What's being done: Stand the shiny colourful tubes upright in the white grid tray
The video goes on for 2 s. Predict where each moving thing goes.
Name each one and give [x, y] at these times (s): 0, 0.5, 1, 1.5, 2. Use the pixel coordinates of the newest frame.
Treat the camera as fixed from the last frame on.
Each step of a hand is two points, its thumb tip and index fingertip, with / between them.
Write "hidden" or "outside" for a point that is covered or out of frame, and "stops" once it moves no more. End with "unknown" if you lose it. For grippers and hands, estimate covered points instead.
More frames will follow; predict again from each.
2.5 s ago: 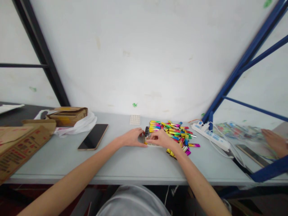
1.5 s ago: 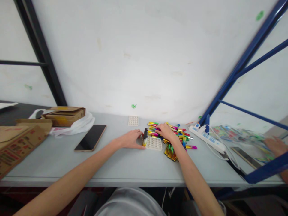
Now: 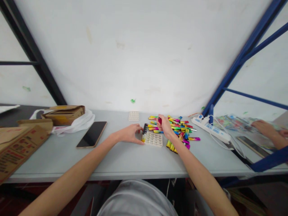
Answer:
shiny magenta and gold tube: [160, 122] [158, 122] [157, 121] [150, 127] [149, 130]
right hand: [149, 119]/[149, 117] [149, 118]/[149, 116] [147, 121]/[147, 118] [148, 124]/[150, 125] [148, 130]/[150, 128]

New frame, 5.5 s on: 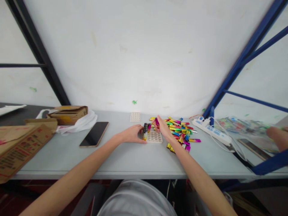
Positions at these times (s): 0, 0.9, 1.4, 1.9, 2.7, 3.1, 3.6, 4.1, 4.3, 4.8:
shiny magenta and gold tube: [157, 122] [150, 128] stops
shiny blue and gold tube: hidden hidden hidden [164, 129] [164, 116] [161, 119] [162, 122] [160, 123] [160, 122] [152, 132]
right hand: [150, 120]/[151, 117] [146, 129]/[151, 131] [150, 125]/[154, 131] [161, 133]/[161, 131] [163, 114]/[160, 116] [158, 116]/[157, 120] [156, 120]/[153, 121] [156, 123]/[152, 126] [154, 124]/[151, 125] [150, 127]/[153, 131]

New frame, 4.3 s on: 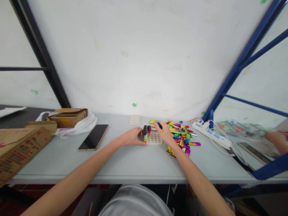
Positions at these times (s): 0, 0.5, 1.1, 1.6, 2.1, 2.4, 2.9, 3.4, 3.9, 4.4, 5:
shiny blue and gold tube: [160, 125] [152, 135] [150, 134] stops
shiny blue and gold tube: hidden hidden hidden [159, 129] [159, 128] [160, 124] [161, 122] [161, 125] [161, 126] [156, 128] [151, 135]
right hand: [154, 127]/[150, 128] [149, 130]/[153, 134] [148, 134]/[149, 135] [161, 124]/[161, 127] [159, 130]/[159, 128] [160, 122]/[160, 122] [157, 119]/[158, 124] [156, 124]/[157, 130] [155, 123]/[155, 129] [153, 125]/[154, 129] [149, 135]/[151, 138]

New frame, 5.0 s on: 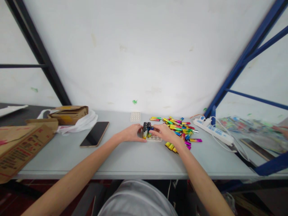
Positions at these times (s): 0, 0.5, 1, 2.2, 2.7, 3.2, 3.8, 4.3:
shiny green and gold tube: [156, 118] [156, 118] [155, 119] [160, 122] [160, 123] [160, 124] [151, 134] [148, 134]
right hand: [149, 132]/[152, 135] [150, 132]/[154, 135] [154, 121]/[154, 120] [155, 118]/[154, 127] unknown

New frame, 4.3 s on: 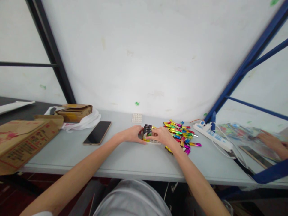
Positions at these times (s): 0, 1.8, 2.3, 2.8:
right hand: [146, 136]/[154, 139] [154, 122]/[153, 129] [158, 122]/[160, 132] [154, 124]/[153, 122]

